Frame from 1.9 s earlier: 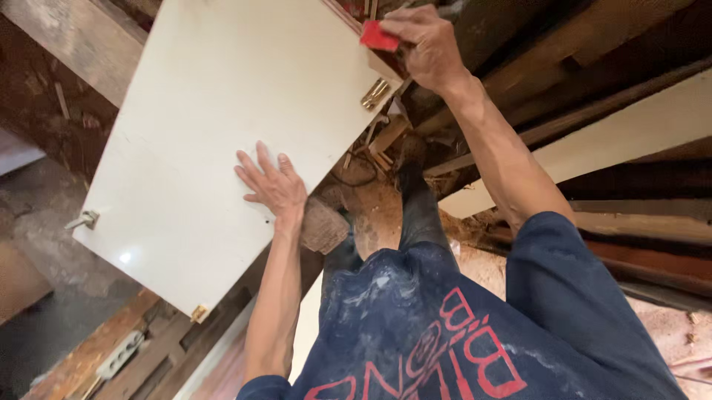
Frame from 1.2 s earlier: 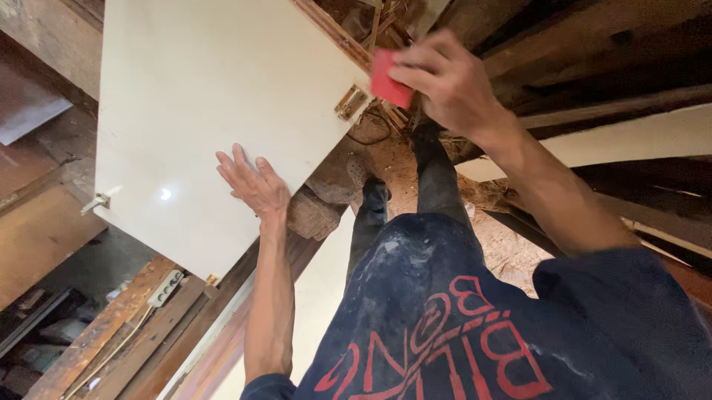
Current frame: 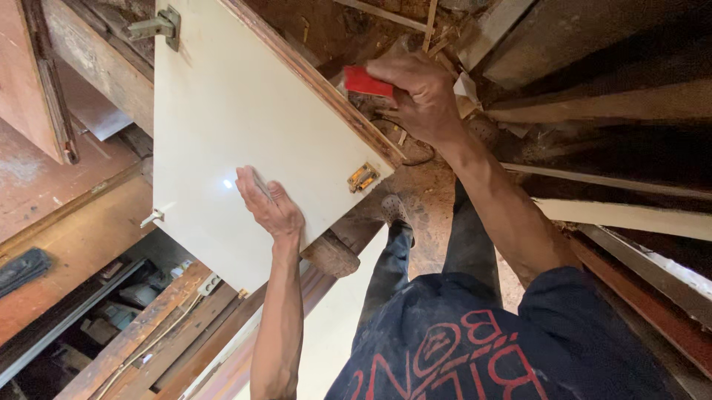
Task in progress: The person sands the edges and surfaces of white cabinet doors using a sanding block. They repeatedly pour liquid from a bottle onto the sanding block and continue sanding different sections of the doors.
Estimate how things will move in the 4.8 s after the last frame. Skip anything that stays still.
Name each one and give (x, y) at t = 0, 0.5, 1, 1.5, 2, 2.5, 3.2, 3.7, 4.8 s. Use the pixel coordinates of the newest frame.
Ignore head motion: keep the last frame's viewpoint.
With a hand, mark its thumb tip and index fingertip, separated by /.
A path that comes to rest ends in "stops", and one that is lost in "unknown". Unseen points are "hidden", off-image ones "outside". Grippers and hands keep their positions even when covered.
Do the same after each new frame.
red and tan sanding pad: (367, 81) (425, 134) (327, 72) (345, 73) (286, 11) outside (278, 17) (440, 154) (218, 330)
left hand: (272, 181)/(247, 167) (272, 180)/(248, 164) (263, 166)/(237, 153) (266, 165)/(240, 152) (265, 167)/(240, 154) (264, 167)/(240, 152) (264, 168)/(241, 154) (263, 165)/(239, 149) (227, 317)/(216, 310)
right hand: (387, 77)/(369, 75) (427, 133)/(422, 126) (341, 76)/(331, 66) (351, 76)/(339, 67) outside (305, 6)/outside (290, 19)/(260, 0) (442, 152)/(432, 133) (226, 338)/(237, 334)

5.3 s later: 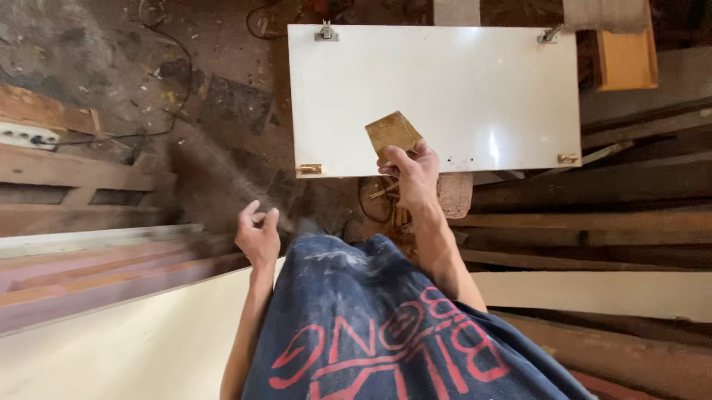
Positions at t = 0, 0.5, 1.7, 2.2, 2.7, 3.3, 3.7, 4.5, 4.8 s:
red and tan sanding pad: (393, 136) (324, 80) outside outside outside outside outside outside outside
left hand: (276, 210)/(257, 202) (238, 113)/(233, 105) outside outside outside outside outside outside outside
right hand: (392, 147)/(394, 142) (328, 93)/(327, 98) outside outside outside outside outside outside outside

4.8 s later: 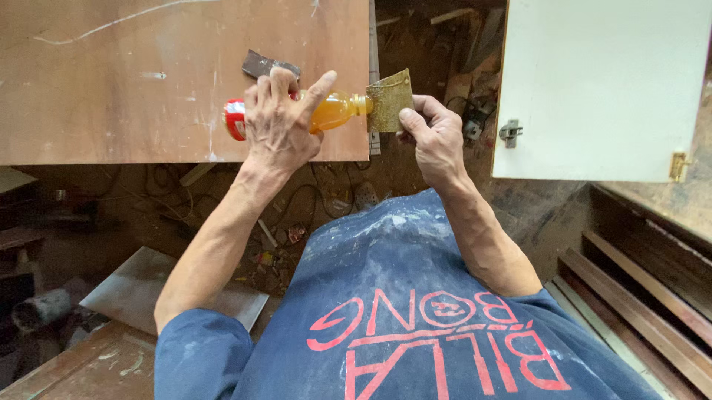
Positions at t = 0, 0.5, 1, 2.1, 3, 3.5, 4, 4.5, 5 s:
red and tan sanding pad: (390, 101) (367, 94) (350, 76) (509, 50) outside outside outside outside outside
plastic bottle with red label: (298, 114) (339, 114) (316, 88) (277, 90) (299, 105) (299, 105) (299, 105) (299, 105) hidden
left hand: (304, 116)/(331, 75) (352, 133)/(330, 81) (342, 102)/(297, 53) (306, 102)/(252, 95) (644, 127)/(623, 117) outside (701, 42)/(675, 44) outside outside
right hand: (403, 109)/(395, 105) (388, 94)/(373, 92) (362, 82)/(354, 79) (524, 66)/(511, 57) outside outside outside outside outside

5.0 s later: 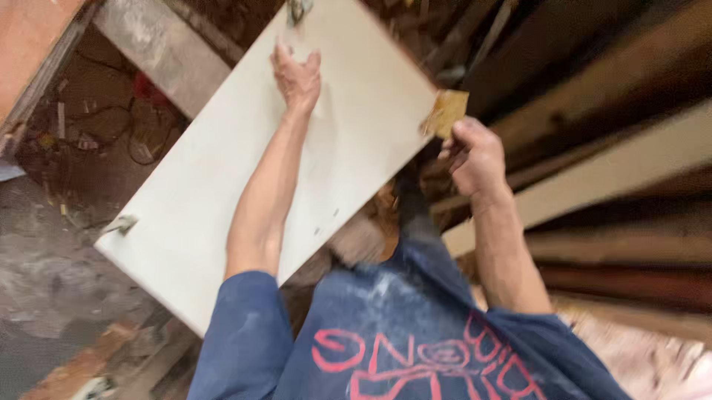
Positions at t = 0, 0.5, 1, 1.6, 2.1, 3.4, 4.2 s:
red and tan sanding pad: (448, 113) (444, 18) (440, 35) (429, 17) (417, 13) (418, 13) (440, 50)
left hand: (317, 54)/(281, 39) (322, 13)/(312, 20) (371, 37)/(358, 40) (373, 39)/(359, 37) (375, 34)/(364, 30) (375, 45)/(362, 39) (374, 49)/(349, 35)
right hand: (458, 125)/(452, 124) (458, 19)/(450, 25) (454, 38)/(447, 40) (438, 27)/(436, 23) (428, 27)/(425, 22) (427, 25)/(426, 19) (442, 65)/(440, 62)

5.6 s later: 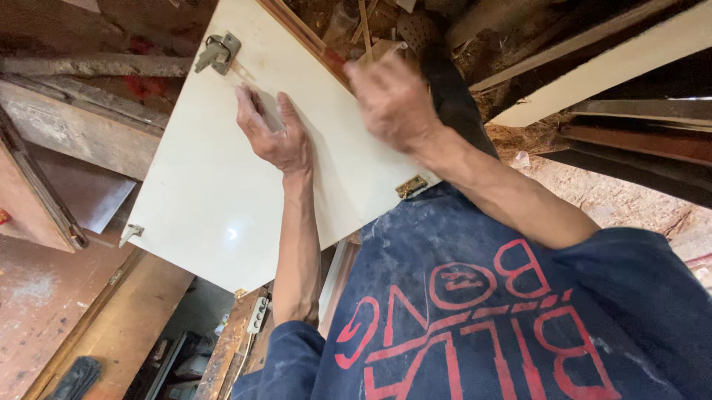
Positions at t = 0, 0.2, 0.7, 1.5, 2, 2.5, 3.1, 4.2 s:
red and tan sanding pad: (337, 63) (335, 53) (346, 83) (348, 74) (310, 69) outside (369, 100) (446, 190)
left hand: (284, 98)/(240, 90) (282, 98)/(242, 91) (282, 94)/(245, 86) (282, 94)/(248, 83) (282, 97)/(248, 85) (283, 96)/(251, 86) (311, 123)/(284, 104) (335, 140)/(316, 123)
right hand: (358, 85)/(356, 69) (348, 79)/(348, 62) (368, 99)/(364, 87) (352, 98)/(355, 85) (330, 87)/(331, 69) outside (395, 122)/(388, 111) (457, 200)/(458, 195)

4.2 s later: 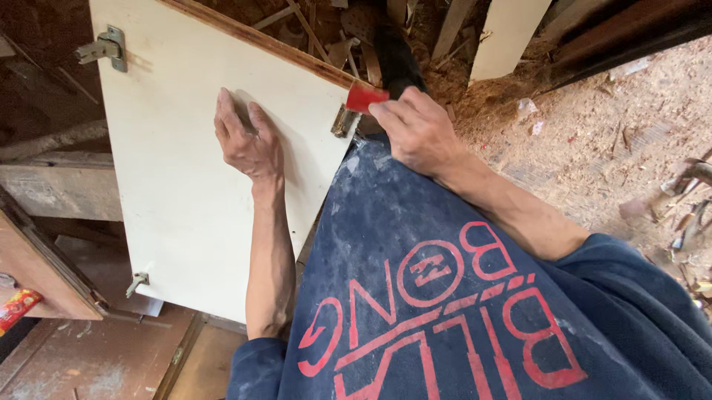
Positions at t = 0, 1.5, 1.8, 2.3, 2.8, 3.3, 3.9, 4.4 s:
red and tan sanding pad: (366, 99) (361, 134) (366, 126) (337, 108) (321, 81) (262, 13) (226, 26) (149, 186)
left hand: (253, 103)/(224, 88) (294, 199)/(279, 189) (295, 200)/(280, 189) (303, 204)/(285, 194) (296, 222)/(275, 218) (298, 219)/(277, 215) (288, 226)/(272, 222) (280, 276)/(282, 276)
right hand: (385, 108)/(382, 100) (367, 144)/(368, 144) (371, 128)/(374, 127) (340, 131)/(353, 119) (329, 97)/(335, 94) (274, 31)/(286, 24) (237, 44)/(252, 34) (168, 190)/(178, 181)

